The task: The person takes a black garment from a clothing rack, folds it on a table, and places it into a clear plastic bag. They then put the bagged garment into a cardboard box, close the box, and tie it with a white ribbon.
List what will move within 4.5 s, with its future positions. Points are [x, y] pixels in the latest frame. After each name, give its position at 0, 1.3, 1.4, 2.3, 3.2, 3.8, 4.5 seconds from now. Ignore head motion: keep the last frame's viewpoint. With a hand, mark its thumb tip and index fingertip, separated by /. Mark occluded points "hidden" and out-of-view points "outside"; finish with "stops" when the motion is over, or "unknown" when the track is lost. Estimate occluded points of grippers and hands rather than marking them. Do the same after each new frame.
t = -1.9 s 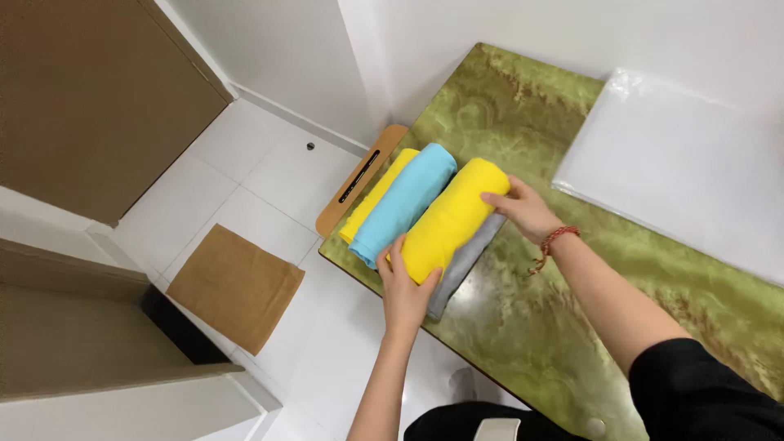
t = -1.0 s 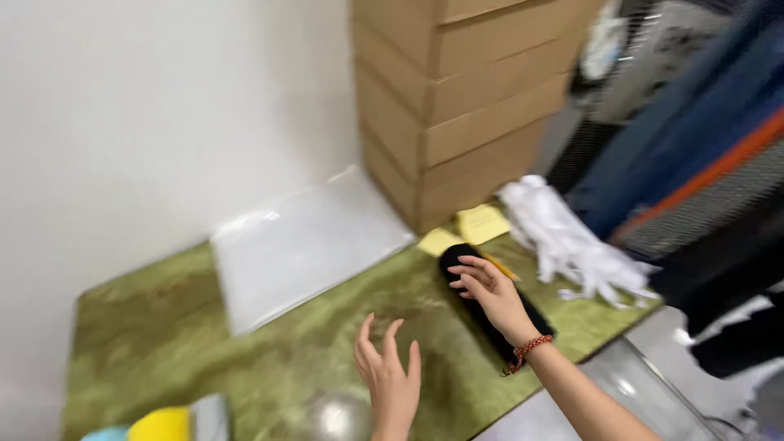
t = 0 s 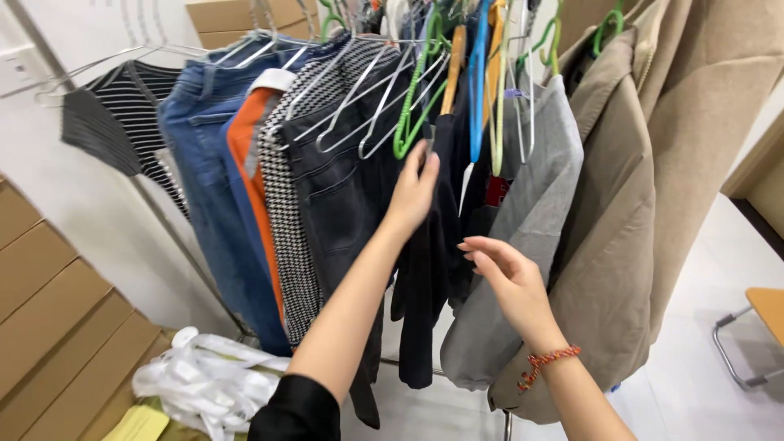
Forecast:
black long-sleeved garment: [441, 214] [444, 231] [445, 236] [461, 250] outside outside hidden
left hand: [435, 154]/[425, 141] [436, 208]/[439, 205] [433, 197]/[436, 198] [409, 216]/[406, 216] [340, 415]/[334, 398] outside unknown
right hand: [476, 255]/[466, 238] [438, 226]/[439, 222] [436, 223]/[438, 219] [474, 224]/[472, 228] [448, 363]/[453, 348] outside unknown

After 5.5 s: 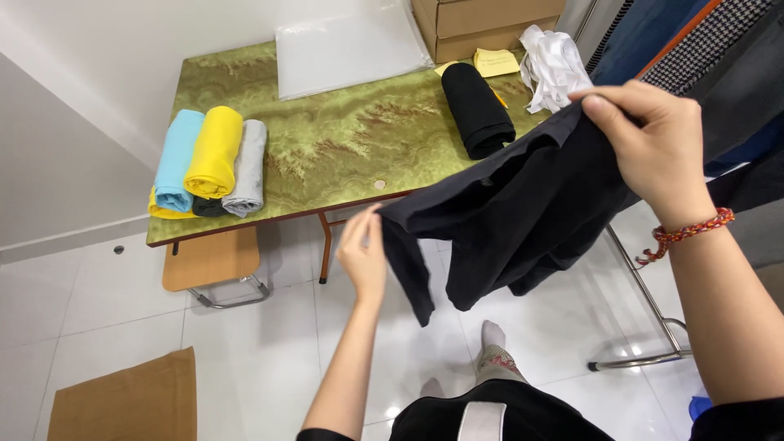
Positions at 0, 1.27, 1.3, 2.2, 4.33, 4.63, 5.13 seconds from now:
black long-sleeved garment: [521, 208] [444, 268] [444, 269] [511, 241] [382, 59] [375, 58] [377, 86]
left hand: [374, 217]/[379, 207] [443, 208]/[448, 203] [445, 206]/[450, 201] [414, 204]/[426, 195] [234, 115]/[237, 116] [272, 105]/[273, 107] [278, 116]/[278, 111]
right hand: [589, 98]/[576, 91] [463, 222]/[457, 206] [464, 219]/[461, 198] [507, 155]/[514, 151] unknown

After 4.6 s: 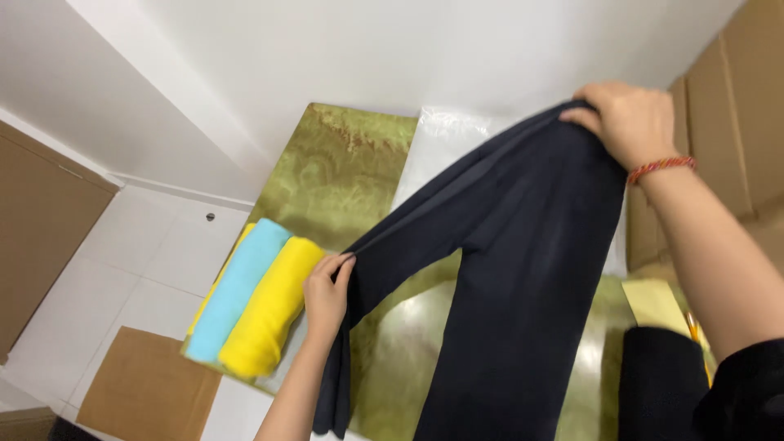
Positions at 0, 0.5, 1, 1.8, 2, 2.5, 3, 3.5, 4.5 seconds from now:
black long-sleeved garment: [527, 257] [512, 247] [508, 261] [482, 309] [462, 315] [502, 345] [494, 311] [499, 309] [512, 254]
left hand: [352, 261]/[354, 258] [362, 243]/[365, 232] [362, 250]/[353, 245] [346, 264]/[360, 265] [386, 281]/[395, 282] [459, 270]/[459, 264] [455, 264]/[465, 242] [450, 255]/[460, 245] [507, 181]/[492, 170]
right hand: [563, 113]/[585, 105] [527, 149]/[542, 146] [379, 289]/[384, 287] [372, 316]/[371, 302] [449, 349]/[454, 323] outside/[536, 440] outside outside [584, 159]/[577, 165]

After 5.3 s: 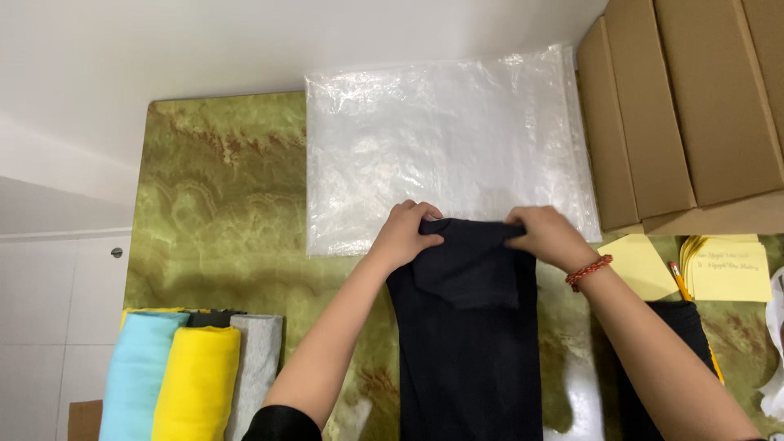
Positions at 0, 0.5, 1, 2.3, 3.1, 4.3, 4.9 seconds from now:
black long-sleeved garment: [469, 325] [471, 389] [471, 399] [451, 436] outside outside outside
left hand: [441, 242]/[438, 217] [427, 342]/[432, 336] [432, 313]/[436, 275] [392, 412]/[406, 394] outside/[415, 404] outside outside/[78, 435]
right hand: [508, 248]/[507, 229] [551, 334]/[533, 325] [502, 312]/[503, 282] [492, 423]/[491, 403] outside outside/[417, 410] outside/[82, 418]

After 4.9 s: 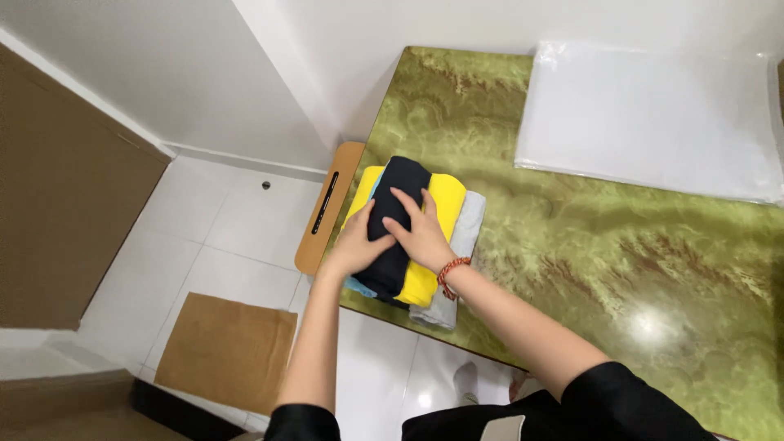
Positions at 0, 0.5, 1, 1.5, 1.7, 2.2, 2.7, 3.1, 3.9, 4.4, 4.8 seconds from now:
clear plastic zip bag: [649, 123] [649, 123] [649, 123] [649, 123] [649, 123] [649, 123] [656, 114] [676, 113] [615, 166] [595, 184] [584, 182]
left hand: [395, 238]/[378, 201] [428, 243]/[416, 192] [628, 335]/[630, 303] [748, 316]/[738, 296] [762, 308]/[752, 290] [726, 291]/[711, 277] [725, 294]/[712, 279] [724, 289]/[716, 279] [642, 269]/[627, 273] [566, 272]/[566, 283] [539, 264]/[539, 278]
right hand: [385, 219]/[393, 185] [469, 252]/[485, 224] [737, 332]/[770, 320] outside outside [766, 188]/[743, 201] [767, 177]/[733, 198] [765, 190]/[745, 202] [639, 256]/[633, 261] [583, 268]/[580, 283] [543, 264]/[537, 281]

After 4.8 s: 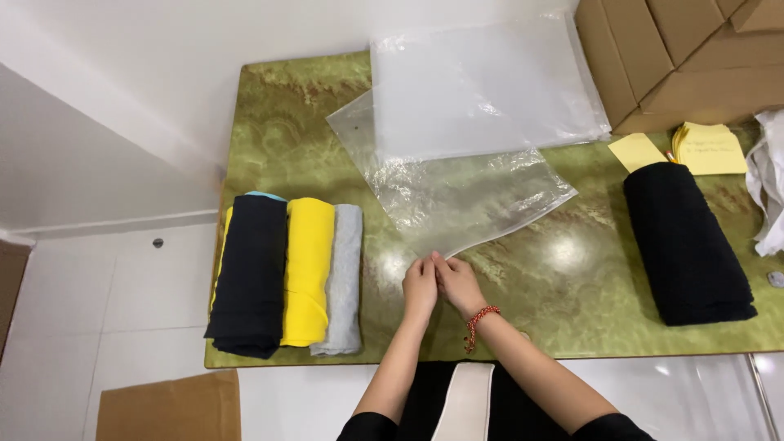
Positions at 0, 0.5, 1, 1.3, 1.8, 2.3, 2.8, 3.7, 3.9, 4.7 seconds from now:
thick black rolled garment: [686, 244] [686, 244] [686, 244] [686, 244] [686, 244] [686, 244] [686, 244] [686, 244] [686, 244] [603, 280]
clear plastic zip bag: [447, 165] [433, 159] [446, 184] [449, 189] [458, 195] [460, 196] [464, 183] [474, 174] [469, 176] [462, 172]
left hand: [431, 257]/[436, 268] [389, 240]/[390, 255] [408, 269]/[397, 252] [476, 276]/[465, 244] [466, 286]/[460, 266] [457, 289]/[465, 270] [440, 234]/[442, 214] [438, 242]/[443, 212] [439, 246]/[446, 221] [472, 240]/[491, 218]
right hand: [434, 255]/[434, 273] [474, 222]/[470, 237] [569, 222]/[564, 237] [572, 208]/[568, 227] [584, 223]/[576, 245] [592, 222]/[582, 242] [489, 235]/[480, 233] [475, 245]/[471, 227] [597, 219]/[593, 218] [584, 266]/[641, 267]

